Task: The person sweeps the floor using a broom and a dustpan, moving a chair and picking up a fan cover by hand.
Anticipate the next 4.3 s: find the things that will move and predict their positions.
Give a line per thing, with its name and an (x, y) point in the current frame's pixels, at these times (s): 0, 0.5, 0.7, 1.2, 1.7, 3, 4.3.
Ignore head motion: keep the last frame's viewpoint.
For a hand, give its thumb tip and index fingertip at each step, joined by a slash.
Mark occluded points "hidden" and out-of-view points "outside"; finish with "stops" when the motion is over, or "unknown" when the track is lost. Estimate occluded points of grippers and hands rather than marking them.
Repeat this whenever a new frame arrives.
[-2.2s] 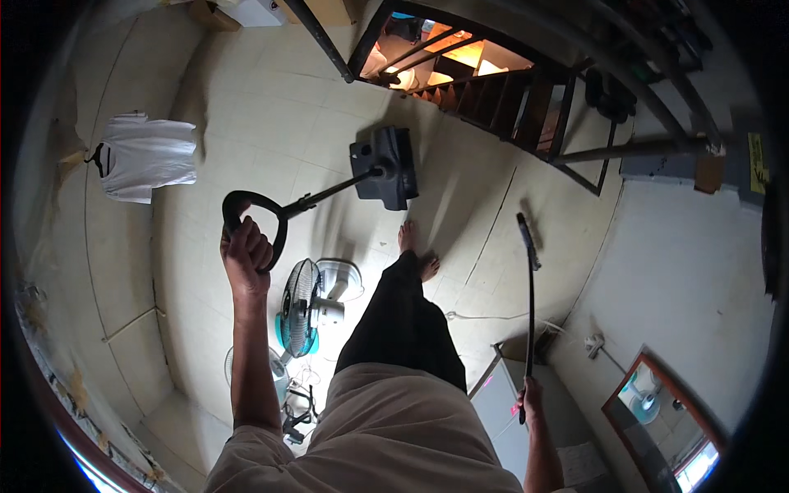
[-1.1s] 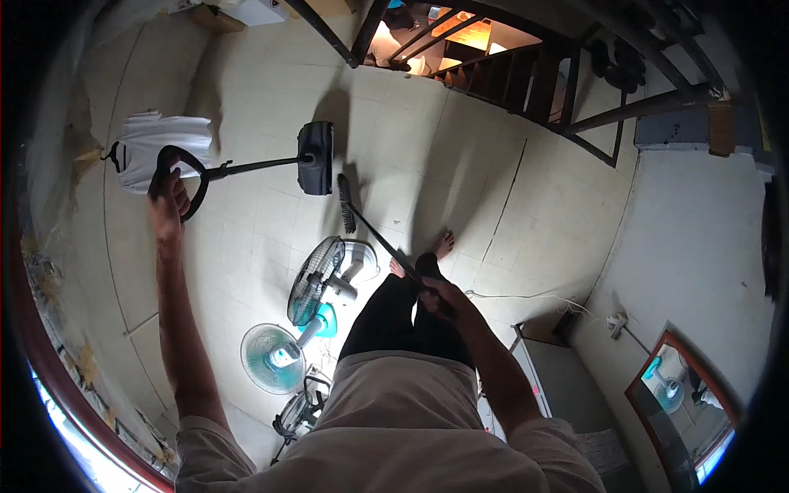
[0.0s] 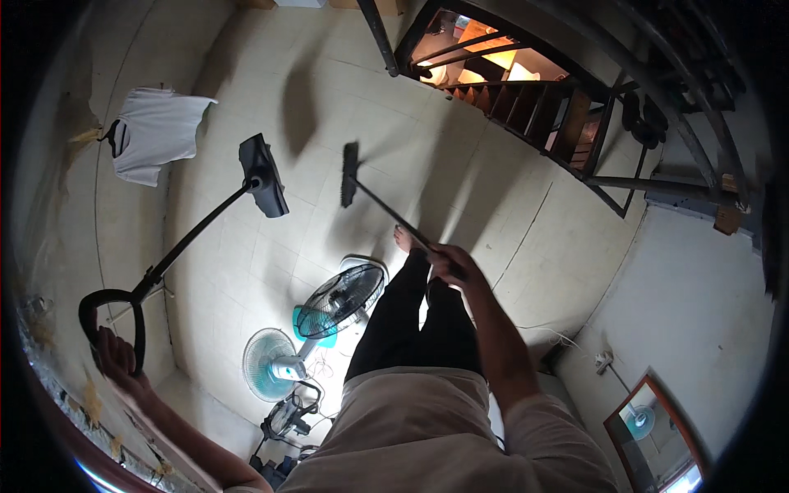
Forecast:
black long-handled dustpan: (263, 177) (278, 193) (297, 187) (393, 184) (546, 202) (572, 291) (529, 329)
black broom: (394, 217) (502, 257) (418, 188) (487, 184) (527, 295) (475, 259) (370, 370)
left hand: (100, 331)/(97, 312) (157, 259)/(157, 247) (163, 243)/(164, 231) (261, 168)/(264, 151) (479, 100)/(476, 90) (654, 192)/(653, 194) (640, 275)/(642, 275)
right hand: (434, 242)/(438, 250) (533, 329)/(532, 329) (469, 260)/(473, 281) (503, 237)/(505, 245) (501, 359)/(501, 355) (413, 261)/(417, 254) (332, 352)/(332, 343)

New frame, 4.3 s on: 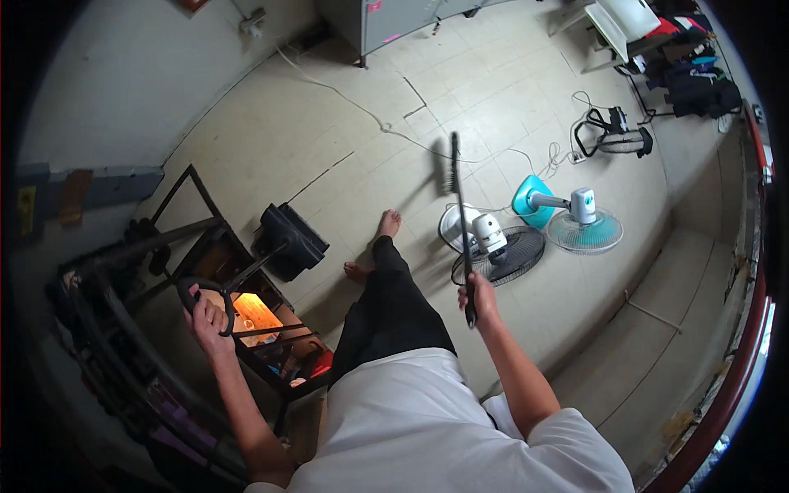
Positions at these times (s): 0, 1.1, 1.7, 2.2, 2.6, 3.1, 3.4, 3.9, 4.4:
black long-handled dustpan: (291, 243) (370, 137) (356, 144) (345, 144) (365, 143) (345, 138) (339, 129) (343, 117) (340, 94)
black broom: (464, 227) (503, 196) (435, 195) (481, 193) (512, 193) (432, 186) (444, 178) (434, 159) (505, 113)
left hand: (198, 296)/(195, 284) (220, 163)/(221, 154) (212, 171)/(213, 160) (206, 192)/(205, 181) (214, 185)/(214, 172) (230, 150)/(228, 140) (231, 157)/(230, 149) (226, 157)/(227, 148) (131, 143)/(135, 133)
right hand: (472, 274)/(467, 279) (492, 233)/(489, 231) (434, 243)/(428, 238) (471, 236)/(469, 231) (496, 217)/(492, 219) (461, 238)/(451, 233) (438, 218)/(434, 223) (476, 223)/(467, 216) (525, 153)/(521, 152)

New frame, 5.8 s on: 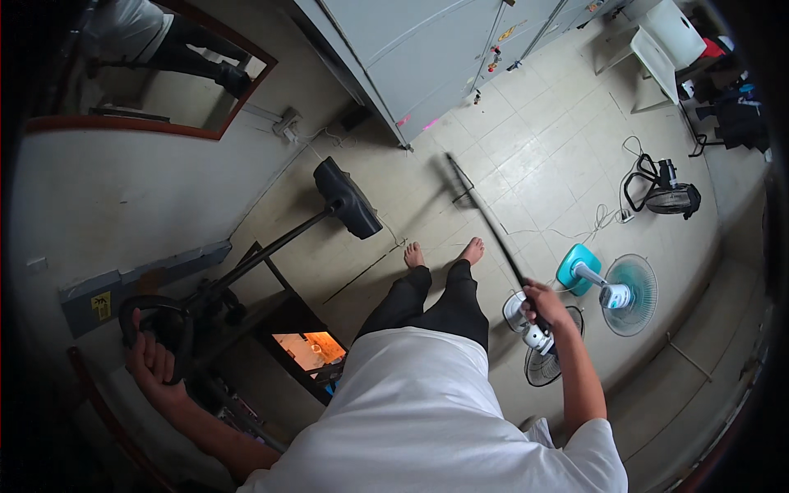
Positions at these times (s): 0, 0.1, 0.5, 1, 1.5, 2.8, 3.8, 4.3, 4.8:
black long-handled dustpan: (346, 200) (347, 200) (349, 220) (375, 222) (464, 177) (558, 120) (541, 102) (574, 93) (596, 68)
black broom: (498, 239) (465, 253) (494, 221) (463, 252) (597, 205) (582, 163) (600, 143) (581, 102) (622, 107)
left hand: (134, 335)/(133, 310) (132, 333)/(131, 307) (130, 327)/(128, 298) (175, 273)/(184, 252) (283, 199)/(288, 192) (475, 90)/(464, 93) (496, 85)/(492, 93) (549, 72)/(543, 77) (582, 59)/(577, 63)
right hand: (529, 288)/(521, 282) (501, 293)/(491, 288) (521, 246)/(522, 251) (494, 281)/(491, 283) (627, 228)/(628, 232) (607, 198)/(606, 203) (626, 180)/(625, 185) (600, 131)/(602, 138) (639, 144)/(631, 142)

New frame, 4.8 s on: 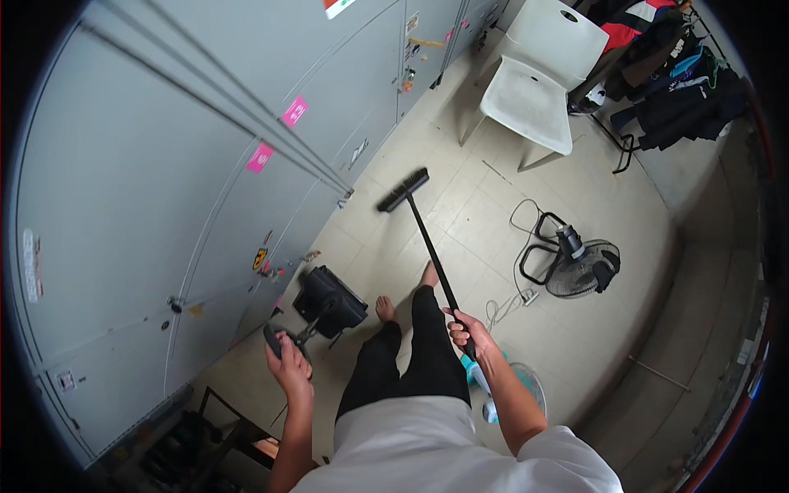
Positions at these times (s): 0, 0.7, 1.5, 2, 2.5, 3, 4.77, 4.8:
black long-handled dustpan: (328, 303) (375, 248) (370, 246) (408, 211) (411, 214) (394, 224) (388, 270) (389, 270)
black broom: (435, 263) (421, 190) (443, 140) (463, 159) (465, 240) (475, 217) (484, 301) (478, 302)
left hand: (282, 337)/(284, 336) (296, 317)/(299, 313) (294, 321)/(297, 316) (327, 304)/(330, 299) (302, 298)/(304, 291) (308, 275)/(312, 268) (273, 280)/(278, 276) (275, 279)/(280, 275)
right hand: (459, 310)/(448, 311) (453, 233)/(459, 245) (462, 182)/(462, 199) (475, 206)/(474, 227) (484, 298)/(481, 317) (494, 295)/(502, 294) (479, 349)/(477, 345) (474, 342)/(471, 340)

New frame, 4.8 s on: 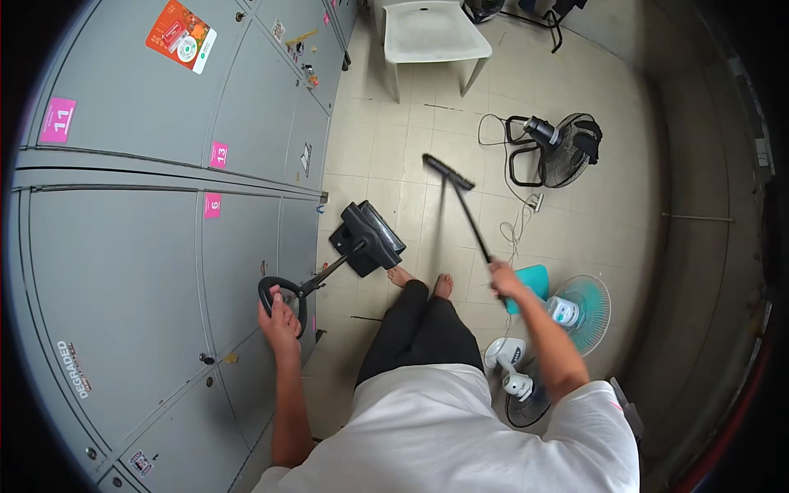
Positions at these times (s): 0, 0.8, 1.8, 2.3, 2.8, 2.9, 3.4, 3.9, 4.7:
black long-handled dustpan: (366, 238) (365, 273) (364, 294) (371, 300) (399, 308) (401, 310) (400, 315) (404, 323) (388, 320)
black broom: (475, 227) (421, 216) (412, 293) (485, 305) (461, 314) (429, 320) (461, 338) (414, 318) (467, 333)
left hand: (274, 295)/(277, 290) (261, 318)/(267, 314) (262, 318)/(266, 327) (262, 337)/(266, 332) (327, 317)/(328, 308) (321, 318)/(323, 310) (294, 321)/(298, 314) (308, 322)/(311, 316) (296, 312)/(298, 307)
right hand: (490, 266)/(488, 266) (436, 248)/(437, 247) (434, 320)/(432, 324) (515, 354)/(514, 342) (448, 351)/(448, 349) (430, 357)/(432, 351) (459, 378)/(461, 366) (395, 351)/(397, 349) (455, 369)/(458, 357)

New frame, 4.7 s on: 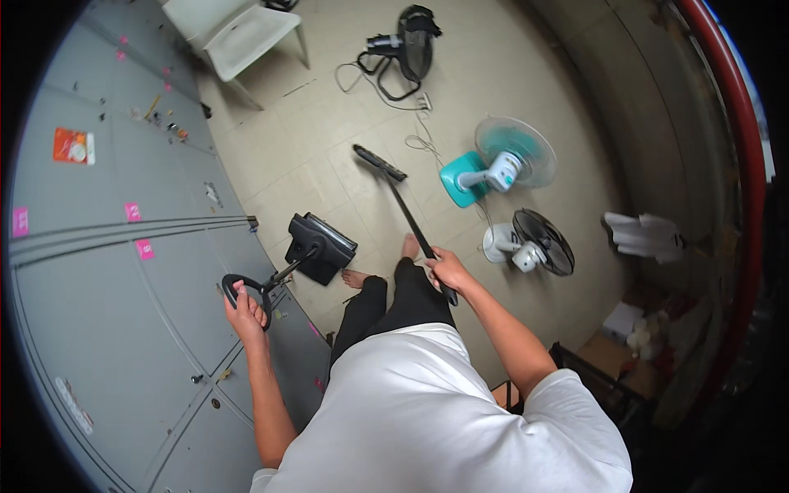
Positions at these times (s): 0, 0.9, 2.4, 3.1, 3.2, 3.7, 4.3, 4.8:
black long-handled dustpan: (320, 248) (333, 228) (279, 220) (281, 110) (286, 96) (265, 86) (250, 92) (270, 139)
black broom: (412, 223) (421, 206) (349, 213) (301, 130) (289, 122) (268, 123) (275, 114) (318, 78)
left hand: (240, 287)/(242, 284) (234, 308)/(237, 307) (214, 284)/(221, 291) (209, 148)/(212, 158) (224, 132)/(225, 138) (241, 111)/(224, 126) (223, 132)/(214, 138) (238, 279)/(256, 279)
right hand: (426, 261)/(423, 251) (461, 233)/(452, 225) (377, 213)/(373, 219) (305, 150)/(309, 158) (287, 144)/(290, 151) (261, 142)/(264, 152) (283, 125)/(286, 132) (354, 67)/(355, 71)

